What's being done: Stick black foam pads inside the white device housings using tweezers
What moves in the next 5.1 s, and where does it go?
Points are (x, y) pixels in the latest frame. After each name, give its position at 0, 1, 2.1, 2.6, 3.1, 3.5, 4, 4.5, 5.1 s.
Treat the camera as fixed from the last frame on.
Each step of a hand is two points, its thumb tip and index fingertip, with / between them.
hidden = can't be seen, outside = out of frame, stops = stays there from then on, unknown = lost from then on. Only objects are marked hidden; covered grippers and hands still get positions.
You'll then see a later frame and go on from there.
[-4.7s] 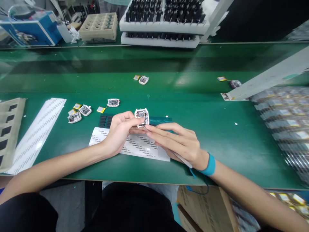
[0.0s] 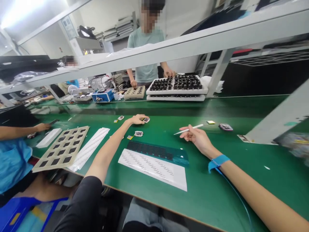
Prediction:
metal tweezers: (189, 130) hidden (173, 162) (174, 169) (178, 161) (178, 156) (179, 155) (172, 164) (170, 164)
white device housing with battery: (146, 120) (158, 148) (154, 151) (154, 151) stops
left hand: (150, 121)/(149, 118) (157, 147)/(162, 143) (156, 154)/(161, 147) (156, 155)/(160, 146) (156, 153)/(159, 151) (157, 153)/(160, 151) (158, 153)/(157, 151) (156, 150)/(155, 148) (156, 152)/(157, 150)

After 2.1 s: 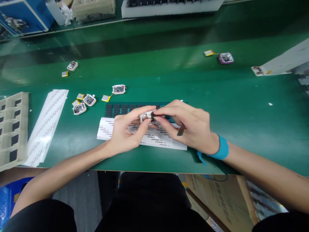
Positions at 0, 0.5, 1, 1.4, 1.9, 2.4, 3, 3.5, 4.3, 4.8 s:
metal tweezers: (181, 131) (181, 140) (190, 128) (188, 119) (187, 115) (176, 131) (172, 132) (168, 138) (177, 126) (185, 111)
white device housing with battery: (147, 117) (148, 118) (148, 121) (149, 121) (150, 124) (148, 120) (148, 120) (151, 125) (149, 128) (152, 126)
left hand: (149, 121)/(157, 109) (151, 123)/(157, 109) (151, 120)/(155, 116) (152, 121)/(156, 115) (155, 122)/(152, 117) (153, 118)/(148, 113) (150, 119)/(150, 113) (154, 125)/(150, 122) (153, 127)/(152, 122) (160, 128)/(157, 117)
right hand: (157, 116)/(153, 116) (158, 118)/(155, 116) (163, 115)/(156, 119) (159, 113)/(155, 114) (165, 104)/(160, 105) (168, 111)/(158, 112) (168, 113)/(159, 113) (166, 118)/(158, 121) (154, 123)/(153, 125) unknown

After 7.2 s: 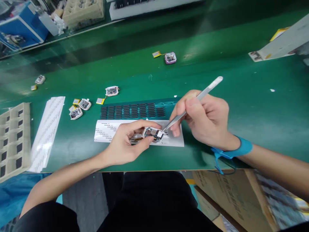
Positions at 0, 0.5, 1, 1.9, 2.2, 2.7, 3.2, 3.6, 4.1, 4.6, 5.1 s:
metal tweezers: (192, 104) (186, 107) (185, 108) (176, 111) (179, 111) (189, 92) (185, 98) (196, 91) (206, 127) (190, 140) (182, 149)
white device housing with battery: (154, 134) (159, 135) (160, 136) (153, 137) (151, 135) (148, 127) (159, 125) (161, 136) (125, 93) (132, 108) (132, 111)
black foam pad: hidden hidden hidden hidden hidden hidden hidden (159, 92) (151, 103) (142, 115) (141, 119)
left hand: (156, 138)/(161, 130) (160, 144)/(166, 124) (161, 145)/(166, 125) (152, 136)/(161, 126) (150, 133)/(159, 124) (152, 123)/(149, 123) (155, 118)/(163, 115) (154, 124)/(158, 126) (127, 94)/(129, 99) (139, 111)/(126, 111) (140, 113)/(127, 116)
right hand: (184, 97)/(179, 116) (177, 104)/(172, 121) (176, 104)/(170, 121) (167, 110)/(164, 123) (171, 110)/(164, 122) (179, 94)/(178, 110) (173, 104)/(170, 110) (176, 94)/(164, 91) (174, 118)/(159, 120) (163, 129)/(149, 132) (164, 131)/(153, 130)

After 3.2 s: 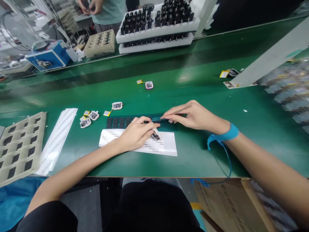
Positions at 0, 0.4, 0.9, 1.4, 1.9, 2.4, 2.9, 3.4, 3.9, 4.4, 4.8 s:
metal tweezers: (175, 115) (181, 111) (187, 137) (176, 146) (171, 153) (170, 159) (172, 156) (174, 148) (176, 142) (171, 136) (181, 126)
white device housing with battery: (154, 135) (156, 143) (128, 110) (134, 120) (137, 123) (139, 126) (142, 124) (139, 120) (95, 86) (98, 92) (98, 92)
pink device housing with battery: (149, 85) (149, 85) (149, 85) (149, 85) (149, 85) (149, 85) (149, 85) (149, 85) (149, 85) (135, 89) (160, 95)
black foam pad: hidden (155, 110) (149, 118) (141, 126) (140, 129) (141, 132) hidden hidden hidden hidden hidden
left hand: (152, 130)/(159, 128) (151, 134)/(155, 136) (131, 109)/(132, 113) (139, 123)/(129, 123) (140, 125)/(130, 126) (144, 129)/(132, 130) (148, 127)/(136, 131) (148, 122)/(136, 126) (105, 88)/(100, 87) (130, 92)/(130, 89) (137, 93)/(130, 91)
right hand: (166, 119)/(164, 124) (168, 112)/(159, 109) (166, 130)/(154, 131) (157, 138)/(146, 139) (159, 140)/(150, 138) (155, 144)/(150, 144) (157, 143)/(150, 140) (158, 138)/(149, 135) (160, 137)/(155, 135) (159, 133)/(153, 128) (170, 123)/(160, 123)

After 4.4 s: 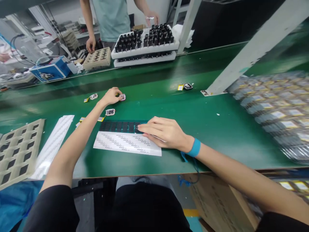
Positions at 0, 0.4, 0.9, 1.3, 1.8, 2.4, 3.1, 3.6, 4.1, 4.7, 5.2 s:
metal tweezers: (154, 136) (159, 127) (154, 131) (151, 143) (146, 141) (153, 140) (154, 138) (156, 131) (157, 132) (161, 117) (148, 145)
pink device housing with battery: (122, 97) (129, 102) (131, 129) (131, 132) (131, 133) (132, 135) (132, 135) (131, 135) (132, 137) (131, 132) (132, 133)
left hand: (123, 99)/(123, 97) (128, 101)/(121, 99) (141, 128)/(134, 127) (139, 128)/(134, 131) (139, 132)/(142, 132) (139, 133)/(140, 135) (139, 134)/(141, 134) (137, 135)/(140, 134) (137, 135)/(141, 134) (137, 132)/(139, 130) (138, 133)/(139, 133)
right hand: (143, 133)/(139, 130) (151, 125)/(144, 125) (142, 131)/(143, 124) (142, 134)/(140, 134) (139, 135)/(140, 134) (143, 131)/(141, 132) (143, 131)/(141, 132) (143, 131)/(142, 132) (144, 131)/(142, 133) (148, 122)/(145, 116) (147, 133)/(140, 133)

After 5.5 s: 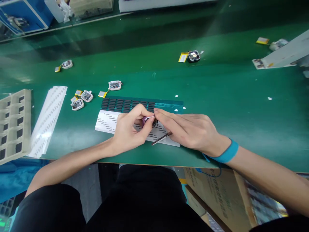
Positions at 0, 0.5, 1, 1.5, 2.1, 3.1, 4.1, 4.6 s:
metal tweezers: (162, 138) (174, 110) (173, 109) (175, 112) (191, 98) (203, 84) (189, 100) (189, 100)
pink device housing with battery: (149, 121) (154, 126) (155, 124) (156, 125) (157, 121) (156, 123) (163, 129) (163, 129)
left hand: (154, 119)/(151, 122) (157, 126)/(155, 123) (159, 123)/(154, 120) (159, 125)/(157, 116) (159, 120)/(159, 120) (162, 122)/(158, 118) (163, 136)/(171, 121) (163, 134)/(170, 120)
right hand: (167, 120)/(153, 118) (155, 123)/(159, 124) (157, 114)/(161, 123) (155, 119)/(159, 123) (180, 89)/(180, 114) (201, 80)/(195, 91) (178, 102)/(175, 115) (178, 101)/(175, 114)

